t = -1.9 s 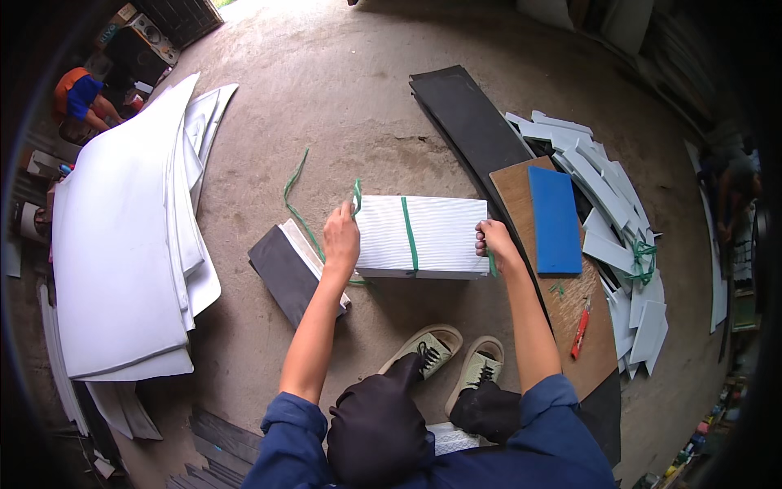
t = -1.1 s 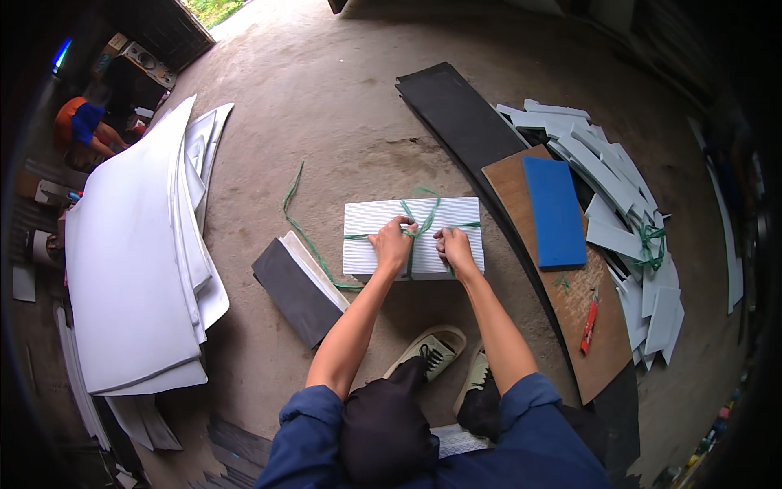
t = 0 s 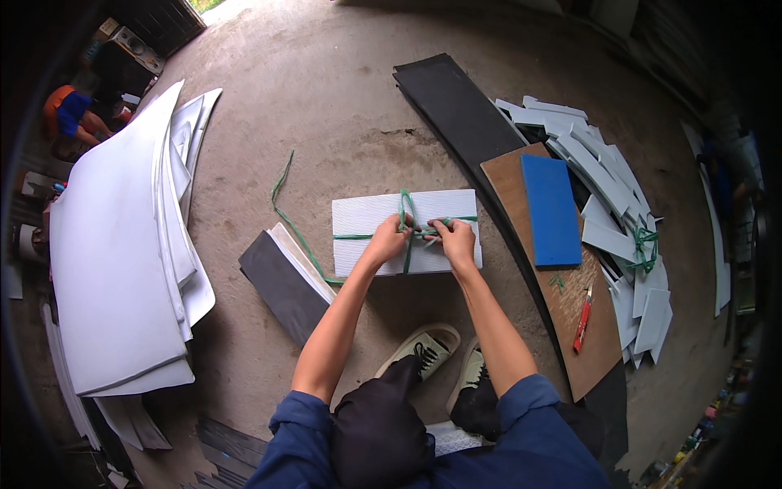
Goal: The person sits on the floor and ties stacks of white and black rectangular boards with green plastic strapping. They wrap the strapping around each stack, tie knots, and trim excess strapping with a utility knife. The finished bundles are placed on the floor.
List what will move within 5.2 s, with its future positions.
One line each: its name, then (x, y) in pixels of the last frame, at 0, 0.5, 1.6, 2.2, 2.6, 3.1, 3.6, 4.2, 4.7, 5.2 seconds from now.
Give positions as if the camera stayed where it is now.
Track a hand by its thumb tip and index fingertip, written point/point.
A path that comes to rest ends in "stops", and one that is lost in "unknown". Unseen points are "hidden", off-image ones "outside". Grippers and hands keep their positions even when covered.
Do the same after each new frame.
green plastic strap: (409, 230) (406, 223) (410, 222) (402, 220) (401, 215) (410, 217) stops
left hand: (411, 231)/(412, 226) (406, 226)/(407, 217) (421, 225)/(409, 206) (400, 224)/(396, 215) (397, 220)/(392, 211) (398, 213)/(393, 216) (410, 222)/(407, 218) (411, 212)/(408, 210) (408, 214)/(406, 206) (407, 200)/(400, 198)
right hand: (434, 221)/(431, 223) (434, 212)/(428, 215) (430, 208)/(430, 217) (434, 220)/(439, 213) (408, 224)/(408, 216) (423, 218)/(421, 216) (423, 223)/(421, 221) (418, 213)/(417, 207) (420, 212)/(421, 211) (420, 212)/(415, 215)

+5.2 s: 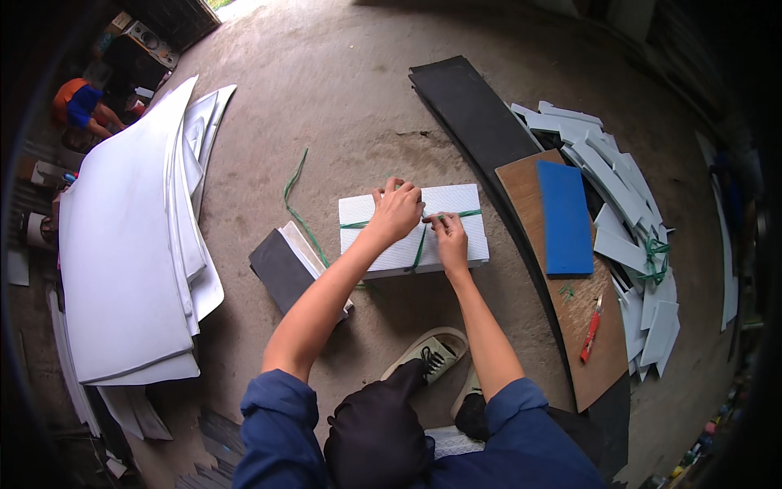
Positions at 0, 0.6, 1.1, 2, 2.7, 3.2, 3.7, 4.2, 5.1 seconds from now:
green plastic strap: (426, 220) (419, 219) (425, 219) (422, 223) (423, 229) (425, 227) (427, 228) (423, 229) (425, 238)
left hand: (420, 204)/(413, 202) (351, 240)/(345, 234) (422, 211)/(416, 206) (423, 228)/(418, 225) (418, 231)/(413, 226) (423, 233)/(423, 226) (417, 227)/(417, 223) (415, 213)/(405, 214) (424, 212)/(414, 225)
right hand: (433, 217)/(428, 219) (428, 220)/(425, 221) (433, 225)/(432, 221) (433, 225)/(426, 213) (429, 236)/(427, 225) (433, 227)/(435, 216) (435, 229)/(440, 231) (424, 243)/(426, 246) (427, 260)/(429, 259)

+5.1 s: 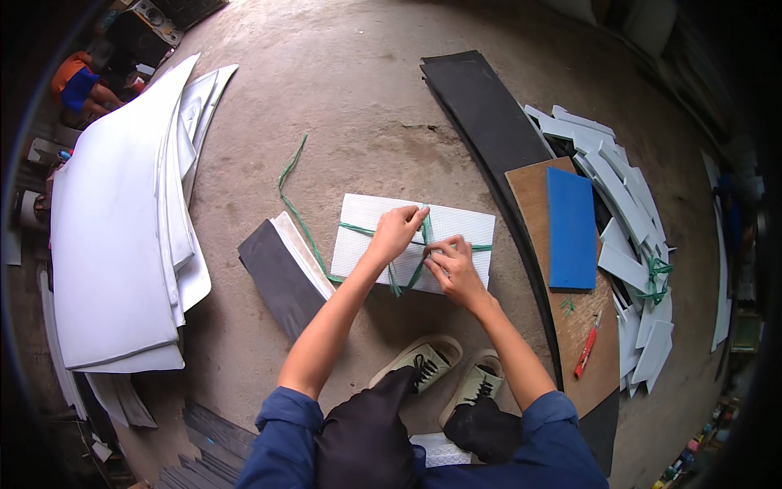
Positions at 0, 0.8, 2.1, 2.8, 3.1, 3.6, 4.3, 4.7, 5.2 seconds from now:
green plastic strap: (426, 241) (428, 241) (429, 242) (430, 243) (421, 231) (451, 228) (470, 250) (476, 252) (480, 257)
red utility knife: (586, 348) (586, 348) (586, 348) (586, 348) (586, 348) (586, 348) (564, 315) (496, 290) (474, 300)
left hand: (427, 213)/(415, 225) (426, 245)/(423, 243) (424, 246)/(417, 248) (408, 269)/(400, 272) (425, 245)/(406, 245) (455, 236)/(445, 232) (474, 264)/(463, 255) (465, 259)/(455, 258) (462, 261)/(456, 269)
right hand: (428, 266)/(429, 264) (441, 253)/(434, 239) (432, 242)/(437, 240) (438, 230)/(445, 224) (516, 242)/(521, 231) (563, 315)/(564, 310) (576, 289)/(564, 283) (487, 282)/(486, 286) (468, 278)/(471, 283)

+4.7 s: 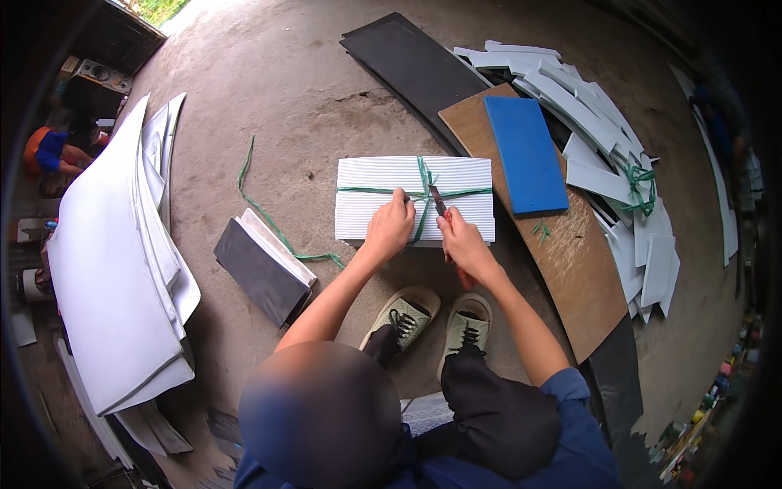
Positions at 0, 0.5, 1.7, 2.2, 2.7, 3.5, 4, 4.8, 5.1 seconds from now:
stack of white boards: (415, 200) (415, 200) (415, 200) (410, 199) (376, 148) (414, 130) stops
green plastic strap: (425, 196) (427, 199) (414, 196) (421, 195) (368, 139) (367, 130) stops
stack of black and white boards: (265, 267) (265, 267) (265, 267) (265, 267) (265, 267) (265, 268) (268, 267) (238, 259) (259, 255)
red utility knife: (447, 226) (429, 242) (589, 257) (591, 272) stops
left hand: (412, 204)/(404, 206) (407, 205)/(404, 215) (550, 207)/(542, 197) (341, 230)/(323, 216) (314, 179)/(296, 167) (262, 278)/(253, 283) (268, 273)/(256, 273) (248, 276)/(245, 268) (258, 274)/(252, 276)
right hand: (439, 221)/(442, 227) (421, 223)/(428, 228) (579, 257)/(595, 248) (468, 211)/(494, 200) (421, 157)/(433, 153) (288, 267)/(297, 241) (273, 264)/(302, 234) (252, 269)/(244, 212) (269, 268)/(260, 219)

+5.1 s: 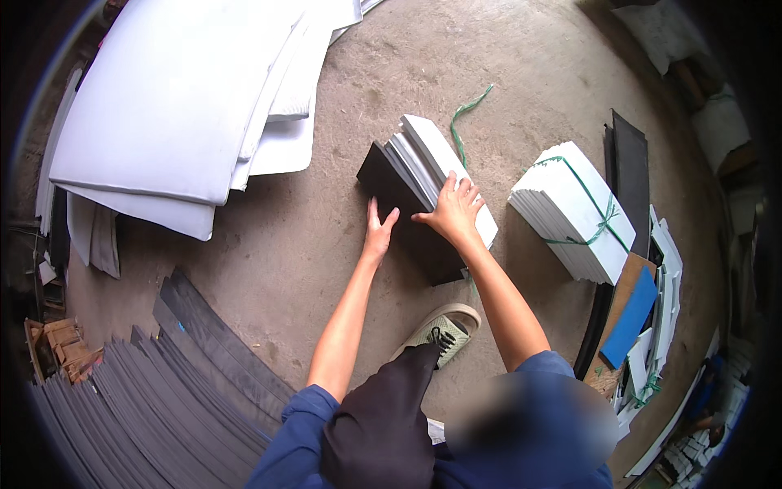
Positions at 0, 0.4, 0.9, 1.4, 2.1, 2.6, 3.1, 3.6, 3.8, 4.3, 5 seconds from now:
green plastic strap: (458, 137) (458, 137) (458, 137) (458, 137) (458, 137) (458, 137) (458, 137) (458, 137) (564, 278) (367, 132) (494, 185)
stack of black and white boards: (426, 199) (425, 201) (429, 203) (452, 192) (523, 230) (568, 238) (652, 294) (620, 288) (635, 287) (543, 263) (537, 275)
left hand: (398, 209)/(373, 196) (413, 213)/(386, 188) (412, 215)/(388, 196) (440, 208)/(432, 188) (495, 267)/(509, 224) (538, 280)/(546, 236) (592, 215)/(585, 198) (527, 252)/(551, 213) (539, 262)/(546, 247) (369, 149)/(366, 163) (471, 196)/(469, 207)
right hand: (420, 219)/(459, 172) (419, 219)/(460, 174) (424, 227)/(465, 170) (459, 224)/(520, 169) (505, 273)/(529, 227) (549, 291)/(606, 237) (623, 317)/(690, 272) (602, 323)/(647, 268) (620, 320)/(658, 267) (527, 278)/(566, 238) (564, 297)/(549, 263)

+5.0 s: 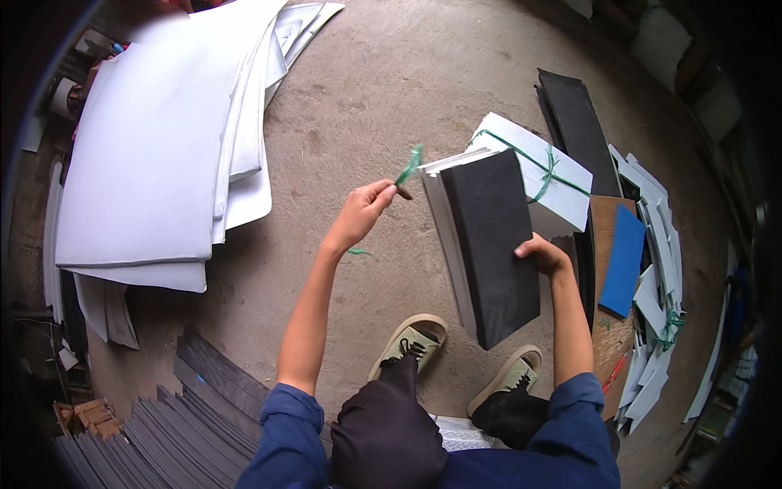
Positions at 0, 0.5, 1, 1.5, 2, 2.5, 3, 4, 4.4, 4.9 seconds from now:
green plastic strap: (404, 175) (371, 210) outside hidden hidden hidden hidden hidden hidden hidden
stack of black and white boards: (483, 242) (481, 262) stops
left hand: (391, 192)/(397, 202) (374, 221)/(370, 222) (394, 183)/(391, 185) (651, 275)/(650, 233) (673, 279)/(653, 267) (670, 292)/(651, 283) (669, 307)/(681, 294) (662, 293)/(658, 290) (663, 307)/(652, 308) (649, 317)/(635, 314)
right hand: (519, 255)/(501, 230) (494, 264)/(502, 239) (467, 209)/(465, 205) (660, 286)/(645, 298) (697, 335)/(727, 311) (687, 314)/(686, 313) (674, 318)/(667, 314) (678, 325)/(672, 296) (679, 341)/(687, 340) (662, 340)/(670, 335)

